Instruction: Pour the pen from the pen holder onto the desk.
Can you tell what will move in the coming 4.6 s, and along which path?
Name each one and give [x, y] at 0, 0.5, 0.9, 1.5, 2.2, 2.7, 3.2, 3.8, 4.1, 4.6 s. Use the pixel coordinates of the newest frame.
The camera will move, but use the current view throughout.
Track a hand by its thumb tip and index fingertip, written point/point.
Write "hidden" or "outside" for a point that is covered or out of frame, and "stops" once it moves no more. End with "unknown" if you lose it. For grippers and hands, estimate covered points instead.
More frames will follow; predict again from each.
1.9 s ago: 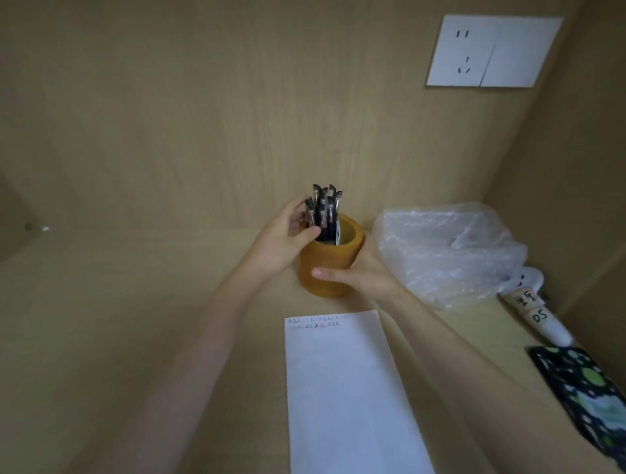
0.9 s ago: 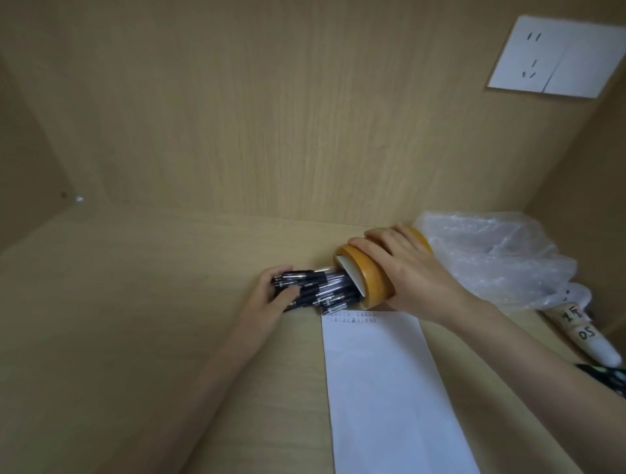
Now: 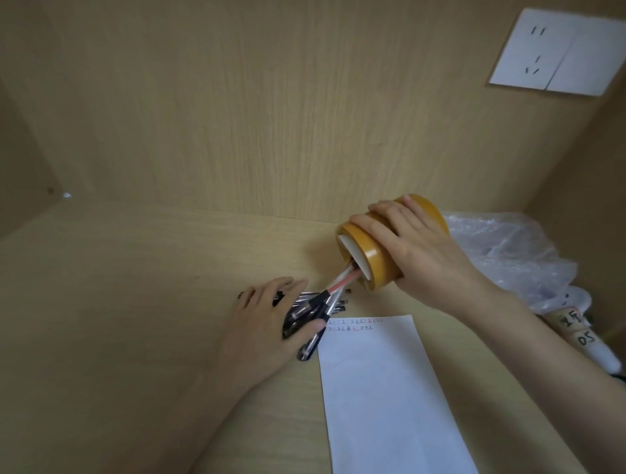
orange cylindrical pen holder: [391, 241] [401, 211] [371, 252] [362, 239] [355, 238] [369, 240] [367, 243] stops
white divider card: [356, 256] [372, 214] [348, 256] [352, 236] [344, 235] [371, 216] [376, 220] stops
red gel pen with black grip: [328, 293] [352, 275] [337, 315] [315, 283] [288, 251] [303, 268] [320, 293] [324, 301] [328, 320] [329, 321]
left hand: [320, 320]/[305, 279] [310, 320]/[311, 298] [323, 319]/[309, 278] [308, 297]/[305, 298] [268, 259]/[271, 277] [280, 280]/[282, 301] [297, 299]/[294, 311] [305, 307]/[302, 313] [312, 324]/[317, 314] [366, 209]/[365, 215]
right hand: [401, 263]/[357, 214] [398, 243]/[379, 176] [361, 281]/[350, 219] [352, 273]/[366, 205] [345, 274]/[362, 207] [349, 258]/[386, 213] [359, 241]/[388, 196] [403, 218]/[392, 224] [396, 224]/[384, 233] [391, 226]/[380, 229]

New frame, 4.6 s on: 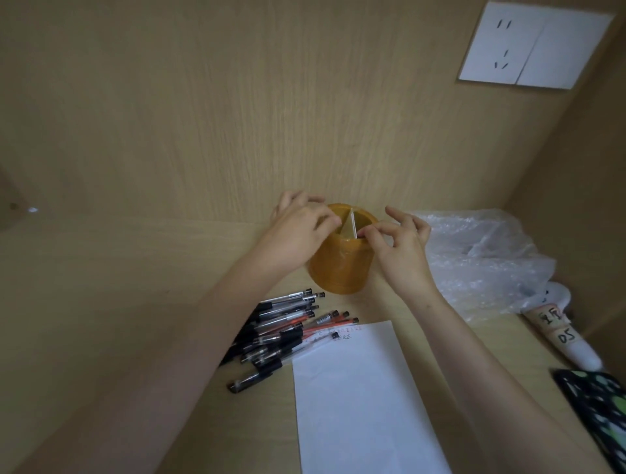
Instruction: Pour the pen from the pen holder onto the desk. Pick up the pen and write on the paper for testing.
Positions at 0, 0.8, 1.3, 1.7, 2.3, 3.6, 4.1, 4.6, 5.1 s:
white sheet of paper: [362, 397] [362, 397] [362, 397] [362, 397] [362, 397] [362, 397] [362, 397] [381, 420] [386, 422]
left hand: [337, 214]/[338, 220] [344, 227]/[350, 231] [347, 223]/[349, 224] [356, 225]/[352, 228] [349, 220]/[348, 225] [339, 220]/[338, 234] [313, 281]/[316, 278] [307, 344]/[297, 304] [301, 351]/[297, 340]
right hand: [365, 229]/[354, 233] [356, 231]/[344, 232] [345, 223]/[345, 212] [350, 222]/[341, 218] [344, 222]/[342, 226] [353, 225]/[347, 235] [361, 302]/[356, 298] [349, 414]/[337, 362] [355, 411]/[341, 367]

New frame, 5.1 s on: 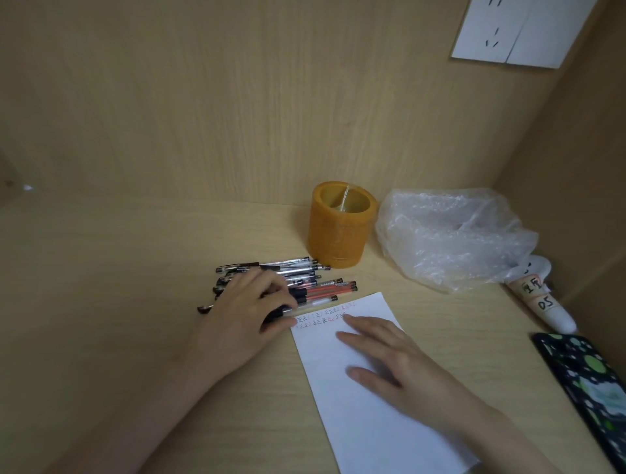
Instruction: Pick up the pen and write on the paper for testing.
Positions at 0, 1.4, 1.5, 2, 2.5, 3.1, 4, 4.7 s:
clear gel pen with black grip: [288, 313] [343, 316] [345, 318] [358, 316] [368, 293] [351, 303] [348, 304] [346, 306]
left hand: [298, 315]/[294, 306] [335, 322]/[344, 344] [334, 327]/[342, 345] [343, 338]/[347, 331] [309, 372]/[318, 372] [313, 370]/[327, 364] [309, 365]/[324, 361] [309, 365]/[324, 357]
right hand: [348, 368]/[335, 331] [343, 301]/[334, 320] [344, 303]/[338, 321] [359, 299]/[349, 310] [339, 284]/[354, 295] [325, 299]/[339, 321] [322, 298]/[333, 322] [320, 306]/[332, 326]

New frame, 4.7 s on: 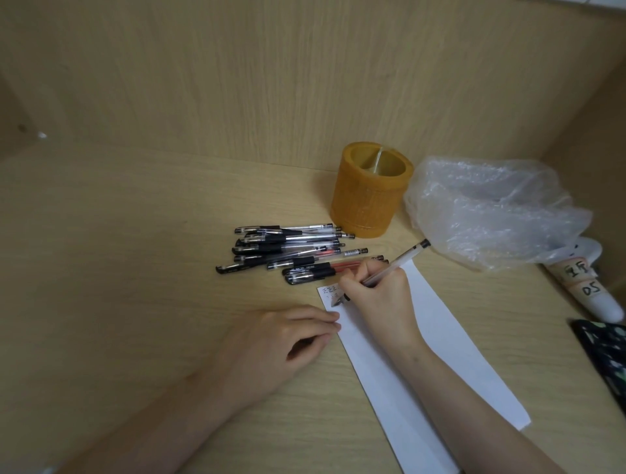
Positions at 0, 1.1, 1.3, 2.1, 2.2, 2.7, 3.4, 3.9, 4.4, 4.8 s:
clear gel pen with black grip: [380, 274] [411, 283] [403, 289] [469, 202] [516, 170] hidden hidden hidden hidden hidden
red gel pen with black grip: [332, 267] [332, 267] [332, 267] [332, 267] [332, 267] [330, 262] [327, 266] [367, 270] [399, 258] [386, 266]
left hand: [333, 334]/[347, 327] [342, 312]/[349, 233] [353, 316]/[369, 240] [366, 274]/[364, 249] [327, 264]/[331, 256] [306, 279]/[309, 263] [292, 264]/[299, 267] [340, 274]/[352, 284] [356, 292]/[349, 280] [330, 338]/[346, 321]
right hand: [344, 274]/[358, 296] [386, 261]/[413, 284] [376, 269]/[402, 293] [473, 189]/[457, 198] [524, 155]/[509, 168] [498, 193]/[478, 192] [366, 284]/[353, 292] [345, 265]/[356, 272] [380, 248]/[400, 264] [340, 252]/[361, 286]

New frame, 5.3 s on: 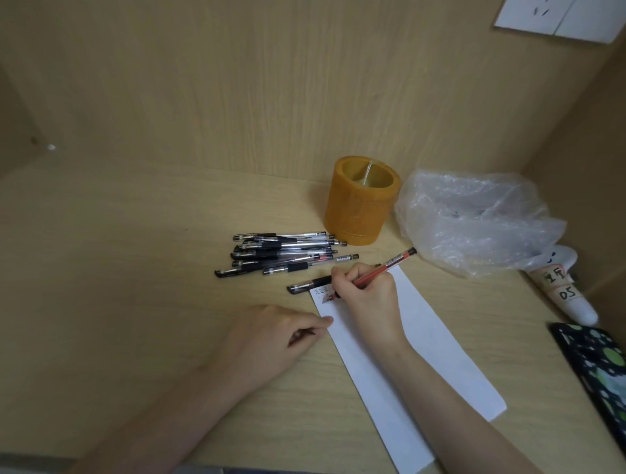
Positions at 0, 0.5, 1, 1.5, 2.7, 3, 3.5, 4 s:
red gel pen with black grip: [370, 276] [369, 275] [369, 276] [371, 275] [370, 273] [369, 273] [372, 273] [417, 267]
right hand: [336, 271]/[346, 296] [336, 272]/[346, 296] [335, 272]/[343, 295] [341, 277]/[349, 294] [337, 272]/[345, 292] [337, 276]/[348, 292] [340, 278]/[352, 293] [389, 240]/[383, 257]

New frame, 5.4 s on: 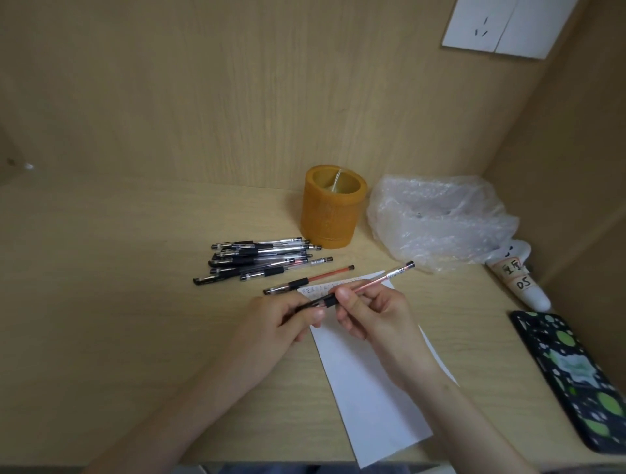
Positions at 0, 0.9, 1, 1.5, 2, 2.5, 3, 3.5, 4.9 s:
red gel pen with black grip: [357, 288] [412, 210] stops
red gel pen with black grip: [309, 280] [310, 279] [310, 278] [343, 263] [345, 273] [378, 262] [358, 274] [357, 272] [367, 272]
left hand: [322, 308]/[321, 326] [289, 288]/[287, 277] [286, 284]/[285, 278] [314, 280]/[327, 276] [328, 287]/[325, 311] [316, 327]/[313, 320] [316, 341]/[325, 318] [318, 342]/[326, 323] [318, 341]/[322, 327]
right hand: [339, 287]/[339, 308] [431, 205]/[413, 213] [391, 228]/[377, 248] [303, 266]/[316, 282] [306, 275]/[331, 286] [336, 253]/[340, 269] [327, 275]/[338, 291] [326, 275]/[338, 288] [336, 273]/[346, 285]

